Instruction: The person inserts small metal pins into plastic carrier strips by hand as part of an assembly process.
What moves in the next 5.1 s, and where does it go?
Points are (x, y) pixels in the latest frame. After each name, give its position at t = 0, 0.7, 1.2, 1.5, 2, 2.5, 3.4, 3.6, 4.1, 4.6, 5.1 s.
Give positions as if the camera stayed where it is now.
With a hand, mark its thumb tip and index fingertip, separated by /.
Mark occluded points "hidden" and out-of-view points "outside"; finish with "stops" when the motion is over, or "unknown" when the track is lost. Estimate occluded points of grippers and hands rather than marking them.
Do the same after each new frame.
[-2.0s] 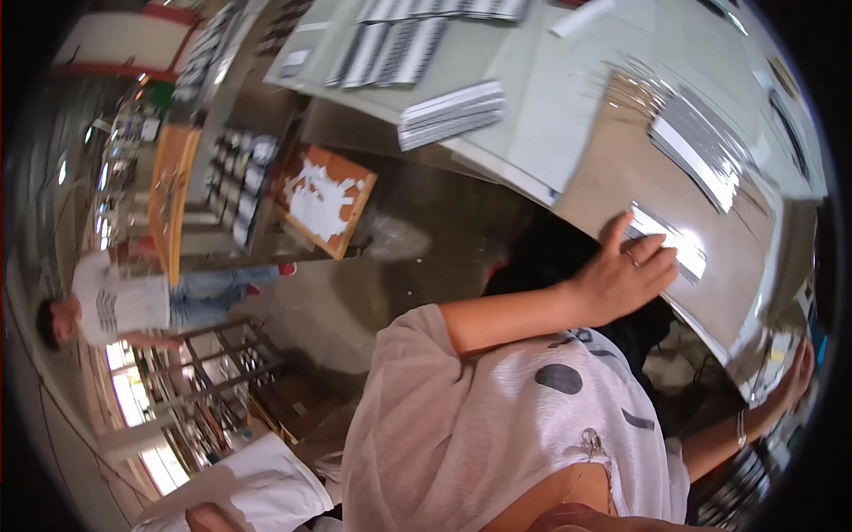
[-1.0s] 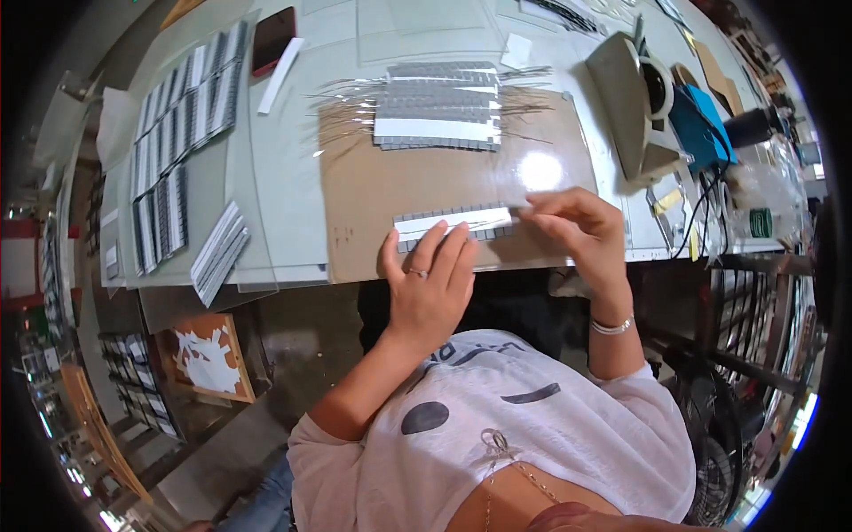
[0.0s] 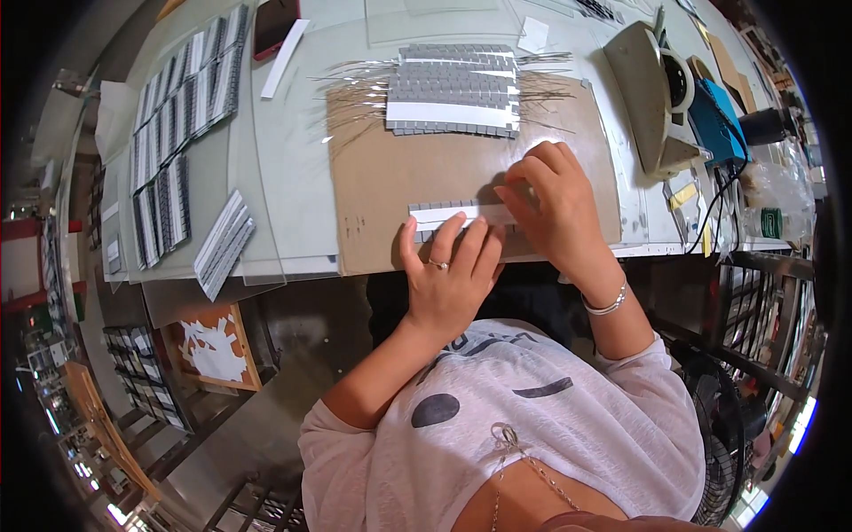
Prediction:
grey and white carrier strip: (465, 217) (232, 221) hidden hidden hidden hidden hidden hidden hidden hidden hidden
grey and white carrier strip: hidden (456, 109) (457, 208) (458, 212) (427, 243) (421, 245) (454, 226) (454, 225) (456, 225) (456, 227) (465, 228)
left hand: (490, 261)/(493, 237) (236, 237)/(235, 231) (419, 290)/(426, 281) (480, 267)/(489, 231) (447, 290)/(450, 259) (438, 289)/(440, 263) (473, 278)/(486, 246) (474, 279)/(487, 244) (473, 277)/(488, 245) (473, 274)/(486, 245) (480, 281)/(494, 249)
right hand: (509, 194)/(517, 185) (484, 123)/(464, 93) (486, 227)/(464, 192) (547, 253)/(553, 244) (518, 224)/(505, 171) (513, 229)/(491, 195) (559, 246)/(565, 202) (546, 261)/(546, 231) (548, 242)/(549, 202) (555, 238)/(554, 182) (569, 248)/(581, 199)

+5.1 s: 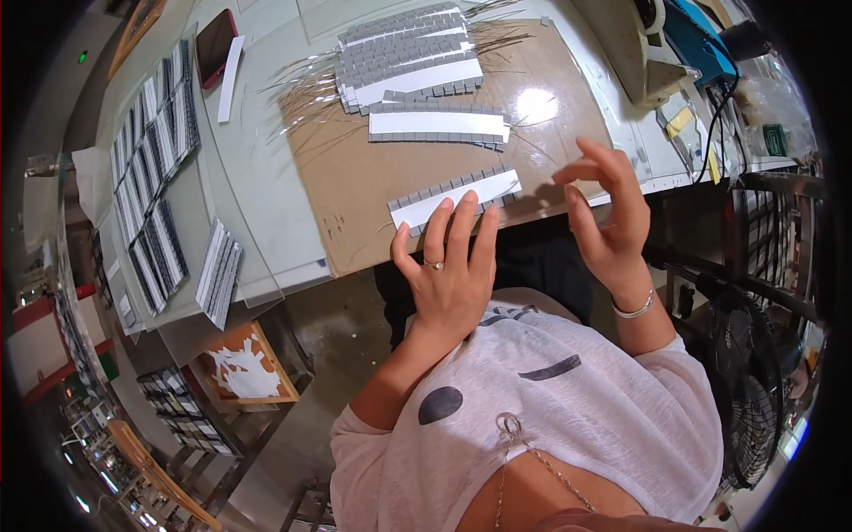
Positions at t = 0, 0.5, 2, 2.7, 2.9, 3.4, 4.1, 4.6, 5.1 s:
right hand: (566, 200)/(567, 144) (536, 212)/(540, 166) (448, 202)/(447, 194) (497, 189)/(502, 183) (495, 193)/(506, 189) (498, 199)/(447, 154) (680, 64)/(671, 59) (669, 124)/(672, 122) (500, 235)/(513, 230)

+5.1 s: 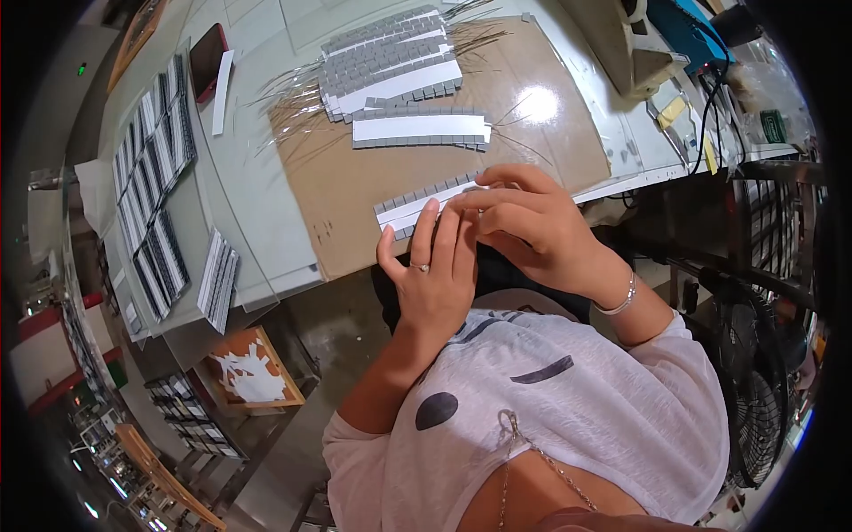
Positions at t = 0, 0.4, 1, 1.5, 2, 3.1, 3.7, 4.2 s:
grey and white carrier strip: (435, 205) (435, 206) (433, 206) (433, 207) (454, 246) hidden hidden hidden
grey and white carrier strip: (418, 128) (418, 128) (418, 128) (418, 128) (409, 125) (436, 194) (436, 197) (460, 185)
left hand: (461, 242)/(465, 217) (459, 245)/(467, 217) (463, 247)/(465, 216) (467, 241)/(472, 214) (467, 272)/(469, 261) (475, 242)/(472, 209) (472, 240)/(473, 211) (488, 240)/(476, 199)
right hand: (484, 236)/(496, 230) (490, 225)/(501, 218) (484, 199)/(490, 189) (486, 185)/(490, 170) (446, 138)/(427, 112) (528, 220)/(537, 206) (498, 228)/(519, 218) (376, 229)/(374, 218)

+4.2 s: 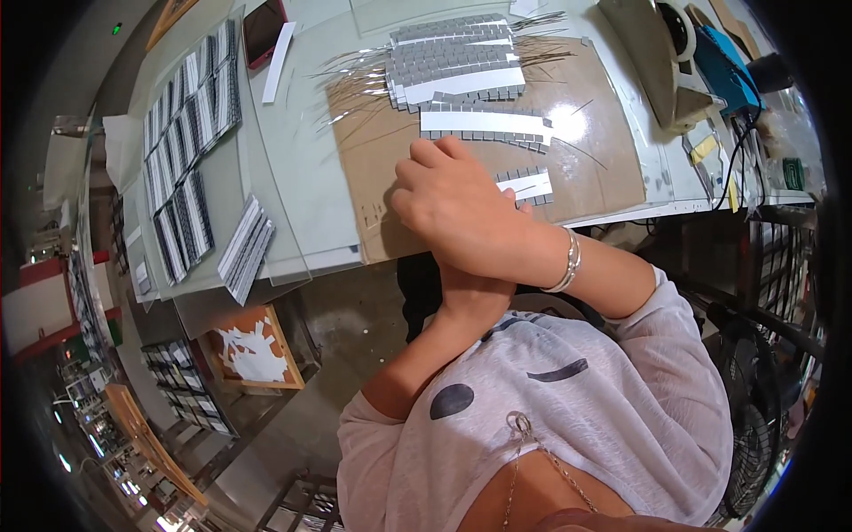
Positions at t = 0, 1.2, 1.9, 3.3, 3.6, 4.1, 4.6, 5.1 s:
grey and white carrier strip: (503, 189) (481, 197) (477, 200) (477, 197) (480, 196) (492, 233) (239, 224) hidden
grey and white carrier strip: (482, 125) (482, 125) (482, 125) (482, 125) (482, 125) (469, 122) (519, 122) (482, 200)
left hand: (523, 246)/(517, 205) (505, 239)/(516, 213) (501, 249)/(505, 216) (509, 244)/(511, 212) (512, 242)/(516, 207) (505, 262)/(512, 254) (238, 235)/(237, 230) (481, 259)/(489, 252)
right hand: (420, 220)/(420, 209) (549, 209)/(533, 189) (704, 100)/(705, 86) (526, 189)/(534, 185) (527, 186)/(537, 174) (508, 137)/(499, 119) (540, 138)/(521, 109) (530, 216)/(516, 184)

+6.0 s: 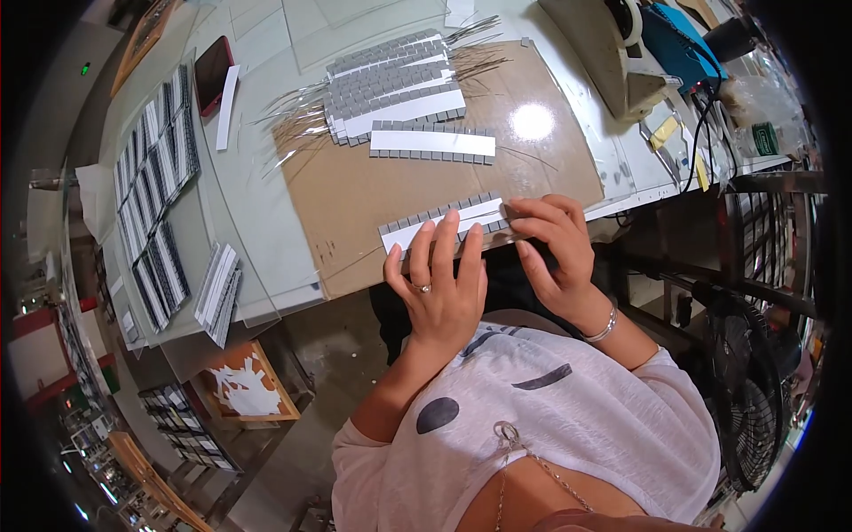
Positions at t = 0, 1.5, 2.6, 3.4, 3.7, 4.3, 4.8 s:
right hand: (517, 245)/(514, 227) (472, 213)/(476, 205) (660, 75)/(658, 71) (525, 203)/(526, 192) (479, 210)/(485, 205) (479, 213)/(482, 207) (491, 233)/(484, 213)

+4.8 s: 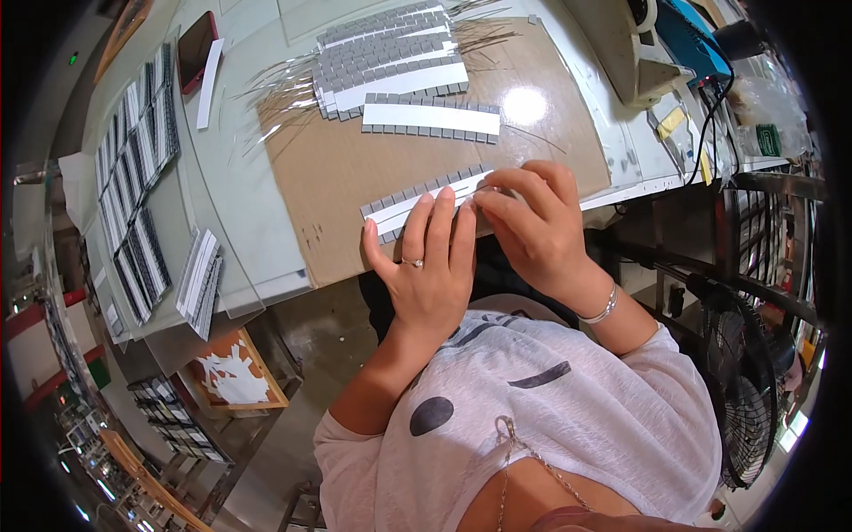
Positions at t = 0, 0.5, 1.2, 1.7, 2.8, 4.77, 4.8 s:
grey and white carrier strip: (427, 203) (430, 202) (429, 204) (435, 200) (212, 256) hidden hidden
left hand: (461, 238)/(464, 209) (464, 237)/(463, 211) (457, 239)/(462, 212) (464, 235)/(467, 206) (232, 273)/(191, 251) (214, 306)/(168, 298) (215, 308)/(167, 299)
right hand: (492, 217)/(485, 197) (491, 221)/(482, 199) (481, 198)/(483, 184) (526, 145)/(532, 133) (272, 236)/(247, 216) (236, 258)/(169, 230) (236, 260)/(168, 233)

